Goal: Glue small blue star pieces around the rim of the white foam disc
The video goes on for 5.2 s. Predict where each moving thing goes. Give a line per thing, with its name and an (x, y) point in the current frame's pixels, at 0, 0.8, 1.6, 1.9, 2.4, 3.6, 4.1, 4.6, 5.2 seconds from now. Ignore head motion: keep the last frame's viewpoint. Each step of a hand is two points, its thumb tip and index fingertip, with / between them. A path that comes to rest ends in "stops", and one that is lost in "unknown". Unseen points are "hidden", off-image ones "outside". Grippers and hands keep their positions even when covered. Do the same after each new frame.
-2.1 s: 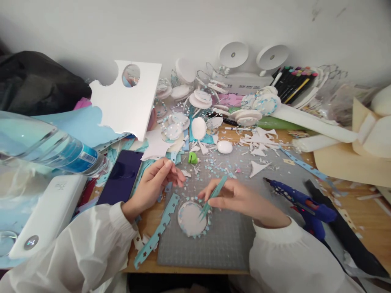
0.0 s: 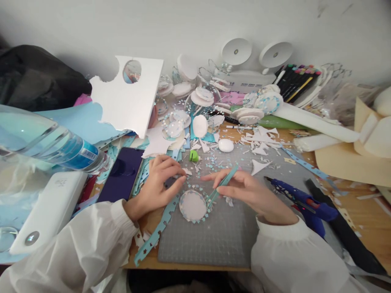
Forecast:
teal tweezers: (222, 184) (244, 160) (243, 162) (245, 162) (245, 163) (246, 164) (224, 173) stops
left hand: (184, 177)/(186, 178) (187, 191)/(193, 193) (176, 172)/(179, 171) (173, 163)/(172, 166) (174, 167)/(177, 168) (171, 162)/(173, 159) (183, 171)/(182, 166) (184, 176)/(178, 178) (183, 172)/(185, 173)
right hand: (217, 187)/(217, 189) (232, 161)/(235, 163) (230, 162)/(233, 164) (231, 162)/(235, 164) (231, 162)/(235, 164) (231, 163)/(236, 166) (220, 173)/(224, 174) stops

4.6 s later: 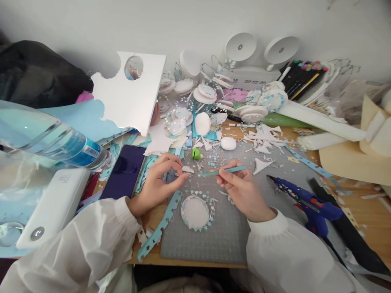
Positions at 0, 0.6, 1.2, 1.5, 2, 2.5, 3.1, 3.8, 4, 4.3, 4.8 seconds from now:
teal tweezers: (226, 171) (226, 171) (216, 182) (213, 188) (261, 173) (221, 190) (218, 190) (219, 188) (219, 188) (220, 188) (221, 175)
white foam disc with blue star trim: (196, 212) (196, 212) (196, 212) (196, 212) (239, 195) (214, 217) (212, 216) (212, 213) (212, 213) (213, 213) (208, 199)
left hand: (186, 174)/(181, 176) (185, 169)/(187, 170) (186, 166)/(189, 171) (184, 164)/(188, 163) (169, 153)/(171, 151) (187, 174)/(190, 166) (187, 176)/(185, 179) (187, 173)/(187, 170) (186, 173)/(187, 162) (193, 188)/(191, 165) (198, 194)/(194, 197)
right hand: (220, 170)/(225, 173) (221, 170)/(226, 172) (215, 181)/(219, 182) (212, 188)/(216, 186) (262, 164)/(261, 164) (224, 185)/(225, 184) (220, 188)/(222, 186) (220, 186)/(222, 184) (220, 186)/(222, 184) (221, 186)/(222, 185) (222, 174)/(226, 174)

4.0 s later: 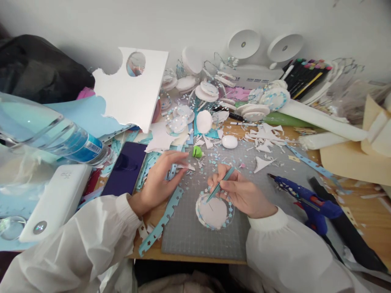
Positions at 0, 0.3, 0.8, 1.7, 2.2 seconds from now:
teal tweezers: (221, 185) (221, 185) (223, 172) (222, 174) (219, 175)
white foam disc with blue star trim: (213, 210) (214, 210) (210, 196) (192, 207) (192, 207)
left hand: (188, 171)/(189, 159) (195, 185)/(193, 163) (199, 191)/(196, 194) (192, 184)/(187, 191) (196, 187)/(196, 188)
right hand: (221, 183)/(224, 181) (222, 183)/(224, 182) (223, 171)/(228, 171) (223, 170)/(227, 172) (219, 172)/(225, 174)

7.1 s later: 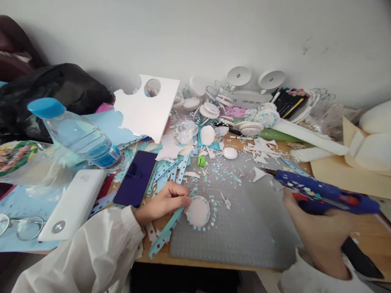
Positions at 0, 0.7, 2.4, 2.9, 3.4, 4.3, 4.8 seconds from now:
teal tweezers: (173, 219) (176, 219) (174, 218) (182, 219) (244, 174) (224, 179) (225, 179)
blue hot glue gun: (321, 195) (241, 189) hidden (303, 203) stops
left hand: (193, 200)/(181, 213) (195, 203)/(181, 215) (191, 196)/(183, 211) (192, 191)/(182, 208) (194, 186)/(197, 192) (196, 195)/(199, 197) (197, 196)/(200, 197)
right hand: (285, 192)/(300, 202) (229, 186)/(238, 192) unknown

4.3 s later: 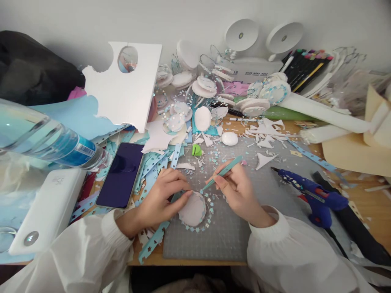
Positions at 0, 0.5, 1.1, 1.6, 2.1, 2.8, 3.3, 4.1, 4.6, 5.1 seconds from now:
teal tweezers: (221, 173) (222, 173) (217, 174) (231, 166) (225, 176) stops
white foam disc with blue star trim: (192, 209) (192, 210) (192, 210) (191, 207) (194, 199) (197, 190) (193, 192) stops
left hand: (189, 193)/(192, 194) (189, 193)/(193, 195) (189, 193)/(193, 195) (188, 189)/(191, 193) (184, 182)/(185, 188) (200, 225)/(193, 167) (198, 218)/(192, 171) (193, 210)/(193, 173) (192, 208)/(194, 172) (198, 219)/(194, 172)
right hand: (215, 176)/(218, 176) (216, 175)/(217, 174) (211, 174)/(214, 176) (231, 160)/(231, 165) (211, 180)/(210, 182) (208, 181)/(209, 186) (212, 179)/(210, 186) (210, 183)/(211, 186) (208, 184)/(208, 189) (208, 182)/(212, 188)

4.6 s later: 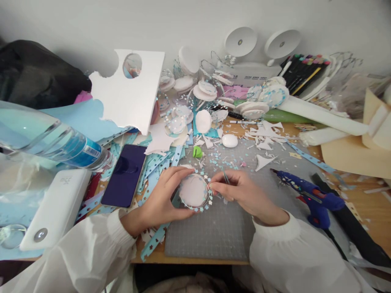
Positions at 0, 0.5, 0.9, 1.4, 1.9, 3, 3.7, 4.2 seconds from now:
teal tweezers: (226, 177) (225, 177) (225, 174) (225, 177) (227, 176) (227, 178) (264, 178) (252, 167)
left hand: (193, 208)/(195, 172) (199, 217)/(196, 172) (199, 215)/(195, 170) (198, 216)/(196, 171) (196, 217)/(194, 169) (195, 226)/(195, 172) (193, 214)/(192, 171) (198, 209)/(188, 165)
right hand: (208, 184)/(209, 189) (208, 182)/(212, 188) (215, 177)/(212, 188) (211, 184)/(214, 189) (216, 181)/(211, 191) (214, 189)/(210, 192) (282, 142)/(280, 147) (230, 166)/(234, 173)

